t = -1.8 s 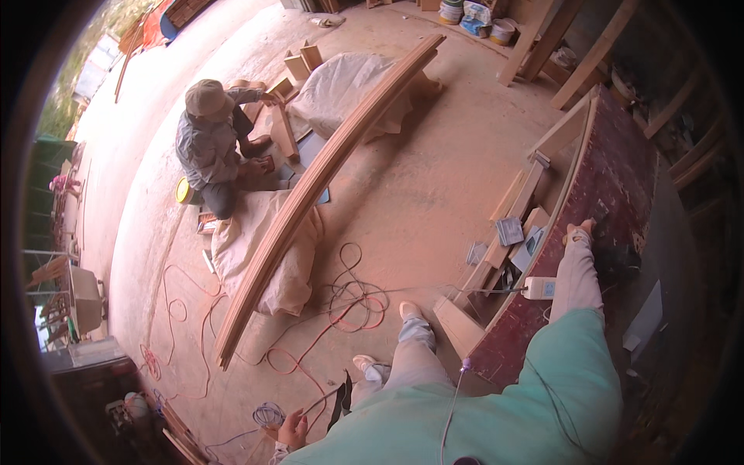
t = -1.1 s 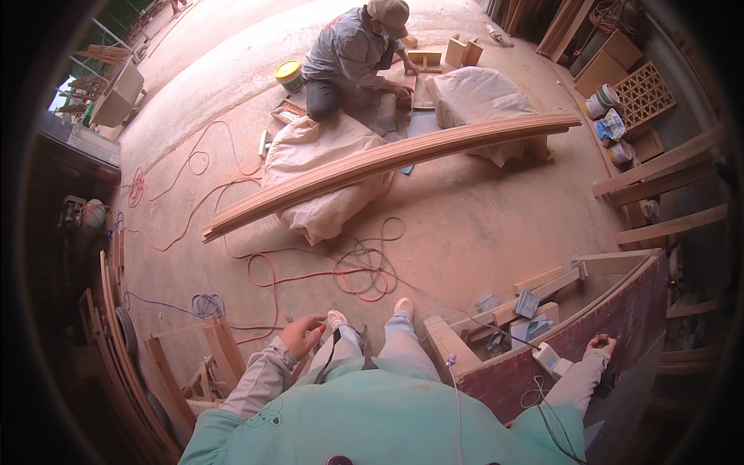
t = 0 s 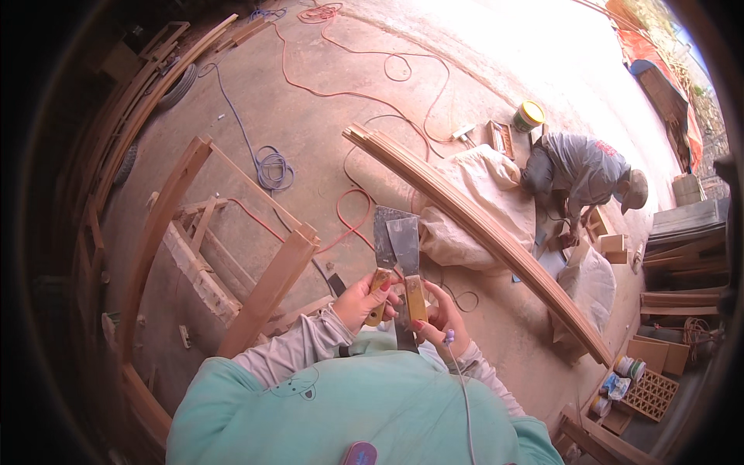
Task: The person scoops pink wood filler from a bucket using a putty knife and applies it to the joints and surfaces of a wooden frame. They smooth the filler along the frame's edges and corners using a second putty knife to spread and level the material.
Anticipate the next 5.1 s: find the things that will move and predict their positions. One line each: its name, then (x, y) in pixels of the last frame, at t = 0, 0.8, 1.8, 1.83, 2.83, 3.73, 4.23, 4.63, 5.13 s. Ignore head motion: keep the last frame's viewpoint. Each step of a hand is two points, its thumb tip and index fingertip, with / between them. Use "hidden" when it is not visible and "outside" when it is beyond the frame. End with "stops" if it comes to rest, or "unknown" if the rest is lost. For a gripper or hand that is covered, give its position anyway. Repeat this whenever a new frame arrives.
wide putty knife with wooden handle: (384, 265) (307, 108) (290, 18) (288, 18) outside (514, 50) (527, 95) (528, 104) (528, 84)
narrow putty knife with wooden handle: (410, 270) (349, 103) (329, 9) (330, 7) outside (528, 78) (535, 130) (529, 128) (528, 109)
yellow bucket lid: (532, 113) (532, 113) (532, 113) (532, 113) (532, 113) (532, 113) (532, 113) (526, 112) (525, 99)
left hand: (386, 285)/(396, 285) (303, 118)/(323, 127) (282, 22)/(279, 23) (283, 21)/(280, 22) outside (509, 45)/(505, 44) (522, 97)/(522, 98) (522, 105)/(523, 105) (523, 89)/(522, 87)
right hand: (418, 325)/(421, 295) (374, 118)/(364, 94) (327, 12)/(334, 15) (328, 10)/(336, 12) outside/(438, 1) (520, 70)/(523, 77) (529, 124)/(533, 132) (521, 119)/(525, 129) (525, 102)/(523, 107)

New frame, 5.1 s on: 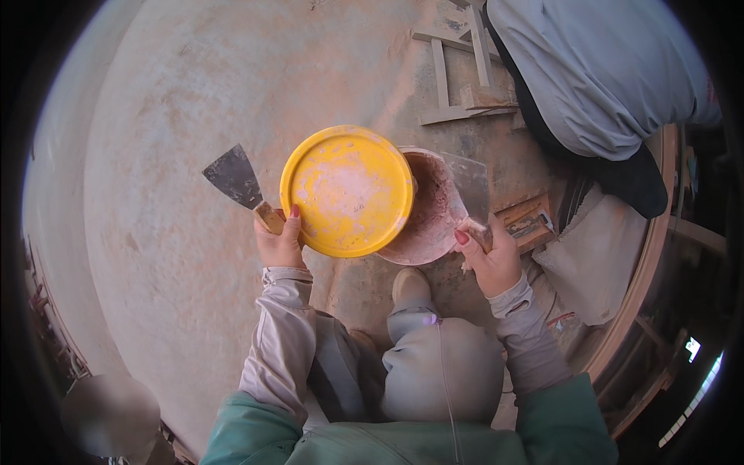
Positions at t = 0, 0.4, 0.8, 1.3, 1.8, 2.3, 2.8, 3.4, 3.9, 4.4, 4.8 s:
wide putty knife with wooden handle: (248, 194) (248, 221) (310, 219) (317, 219) (320, 216) (311, 215) (320, 184) (330, 177) (358, 237) (309, 227) (329, 240)
narrow putty knife with wooden handle: (474, 209) (438, 218) (437, 200) (433, 193) (435, 194) (439, 200) (530, 255) (489, 252) (412, 223) (387, 259) (422, 212)
yellow bucket lid: (346, 192) (268, 173) (323, 175) (341, 174) (349, 170) (341, 169) (402, 204) (410, 205) (407, 215) stops
left hand: (294, 209)/(280, 211) (270, 216)/(271, 211) (325, 217)/(331, 208) (336, 217)/(342, 207) (341, 215)/(346, 205) (333, 213)/(333, 207) (345, 210)/(335, 200) (355, 205)/(346, 190) (361, 280)/(370, 253) (316, 269)/(336, 239) (328, 278)/(357, 258)
right hand: (462, 234)/(465, 225) (465, 233)/(465, 223) (453, 201)/(452, 194) (443, 196)/(445, 191) (441, 193)/(440, 187) (455, 202)/(447, 199) (552, 277)/(534, 258) (518, 280)/(498, 257) (441, 275)/(438, 237) (426, 290)/(417, 263) (429, 283)/(432, 231)

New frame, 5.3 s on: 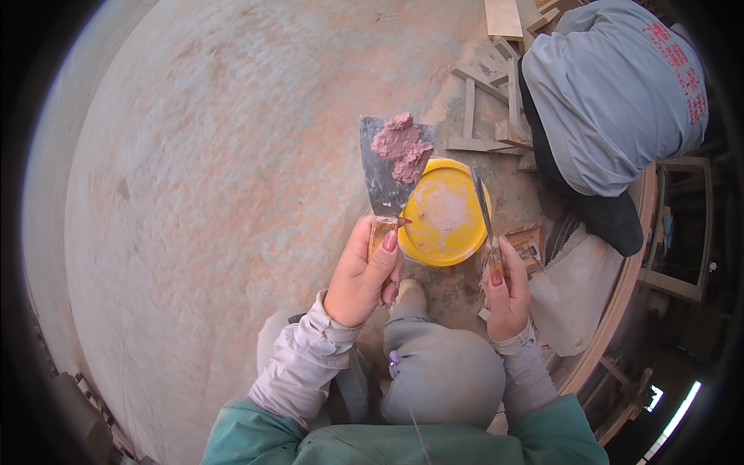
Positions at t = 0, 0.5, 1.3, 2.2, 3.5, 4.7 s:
wide putty knife with wooden handle: (389, 195) (401, 210) (418, 216) (412, 202) (406, 197) (420, 215)
narrow putty knife with wooden handle: (486, 219) (454, 220) (497, 203) (510, 209) (459, 233) (479, 219)
left hand: (391, 233)/(404, 223) (406, 246)/(406, 229) (417, 248)/(417, 238) (409, 231)/(424, 234) (402, 225)/(419, 227) (422, 243)/(422, 239)
right hand: (488, 274)/(494, 240) (487, 277)/(481, 236) (530, 253)/(526, 217) (548, 241)/(523, 222) (475, 284)/(479, 250) (516, 273)/(506, 235)

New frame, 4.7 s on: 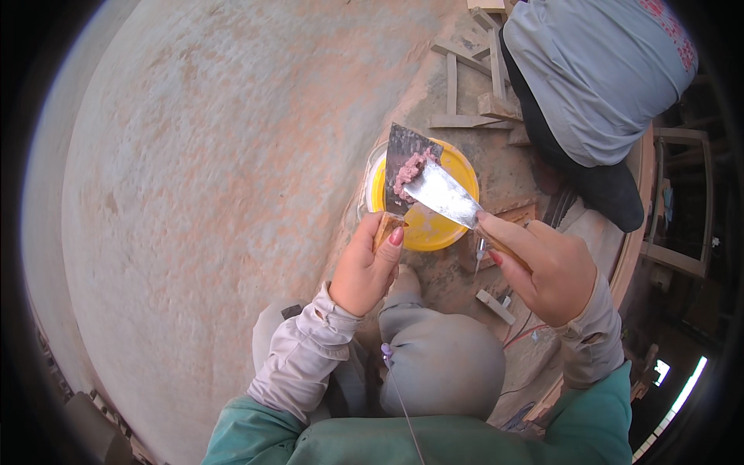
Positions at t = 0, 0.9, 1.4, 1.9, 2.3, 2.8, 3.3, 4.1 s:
wide putty knife with wooden handle: (396, 201) (393, 197) (391, 192) (395, 195) (380, 178) (399, 195) (408, 200) (395, 170)
narrow putty knife with wooden handle: (458, 203) (447, 197) (499, 188) (444, 210) (437, 227) (477, 198) (465, 188) (483, 252)
left hand: (400, 232)/(402, 226) (397, 225)/(400, 222) (388, 216)/(401, 219) (389, 217)/(412, 223) (398, 222)/(397, 201) (404, 238)/(392, 203) (408, 240)/(408, 217) (408, 232)/(416, 202)
right hand: (502, 260)/(488, 220) (487, 249)/(480, 212) (545, 227)/(519, 196) (459, 254)/(462, 224) (466, 276)/(472, 235) (485, 247)/(485, 214) (490, 243)/(487, 208) (532, 297)/(482, 292)

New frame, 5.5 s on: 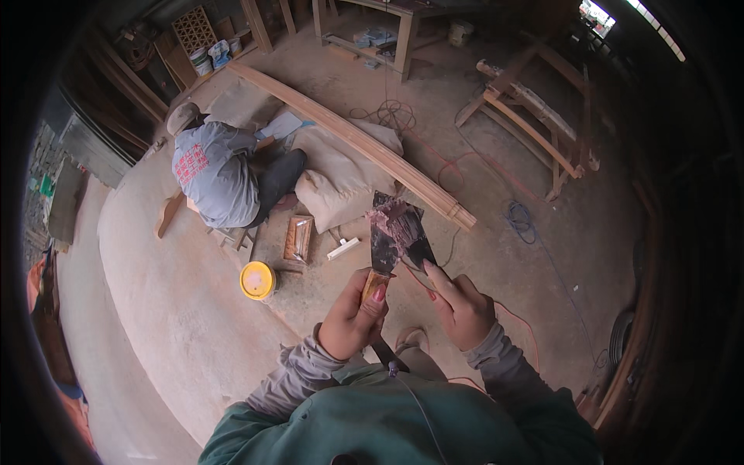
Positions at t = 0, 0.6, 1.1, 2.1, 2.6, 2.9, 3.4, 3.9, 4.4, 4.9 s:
wide putty knife with wooden handle: (382, 256) (560, 254) (578, 201) (639, 205) (644, 182) (647, 173) (644, 173) (661, 186) (657, 182) (650, 166)
narrow putty knife with wooden handle: (420, 251) (593, 267) (602, 220) (641, 219) (655, 205) (654, 196) (650, 196) (650, 206) (662, 193) (661, 174)
left hand: (382, 289)/(392, 277) (555, 274)/(553, 267) (577, 210)/(573, 214) (638, 205)/(636, 216) (641, 181)/(643, 191) (642, 172)/(646, 181) (643, 173)/(642, 182) (661, 185)/(660, 194) (659, 192)/(657, 189) (650, 172)/(648, 168)
right hand: (439, 295)/(431, 265) (595, 301)/(601, 275) (605, 248)/(608, 226) (639, 237)/(645, 222) (658, 214)/(653, 210) (656, 203)/(650, 197) (655, 207)/(648, 200) (650, 218)/(653, 209) (664, 206)/(665, 198) (662, 179)/(664, 177)

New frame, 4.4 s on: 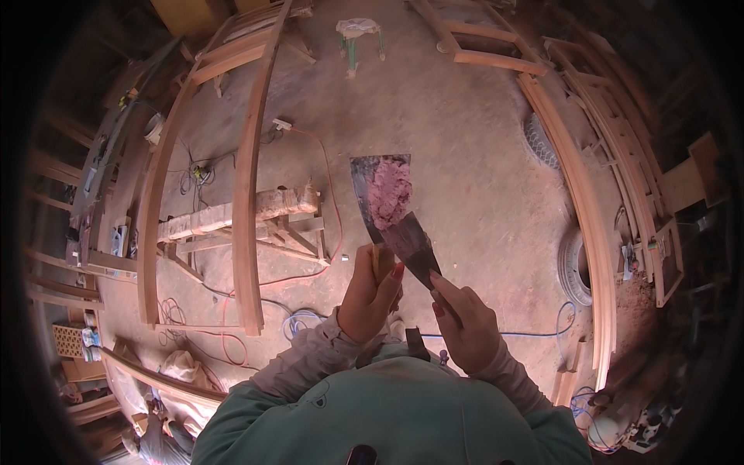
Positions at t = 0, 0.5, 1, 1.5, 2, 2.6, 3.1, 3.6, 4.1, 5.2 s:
wide putty knife with wooden handle: (377, 228) (359, 143) (359, 95) (385, 60) (370, 46) (291, 35) (284, 34) (301, 16) (307, 5) (277, 13)
narrow putty knife with wooden handle: (418, 256) (410, 126) (385, 75) (424, 71) (389, 30) (327, 20) (296, 18) outside outside outside
left hand: (399, 271)/(393, 254) (362, 173)/(355, 157) (366, 118)/(369, 115) (397, 77)/(397, 76) (373, 53)/(382, 61) (300, 36)/(303, 41) (295, 37)/(286, 37) (312, 19)/(305, 21) (317, 6)/(314, 10) (287, 12)/(286, 16)
right hand: (445, 309)/(439, 275) (417, 155)/(428, 126) (417, 97)/(400, 74) (450, 93)/(434, 71) (402, 45)/(397, 32) (344, 27)/(334, 18) (313, 20)/(304, 14) (336, 3)/outside outside outside

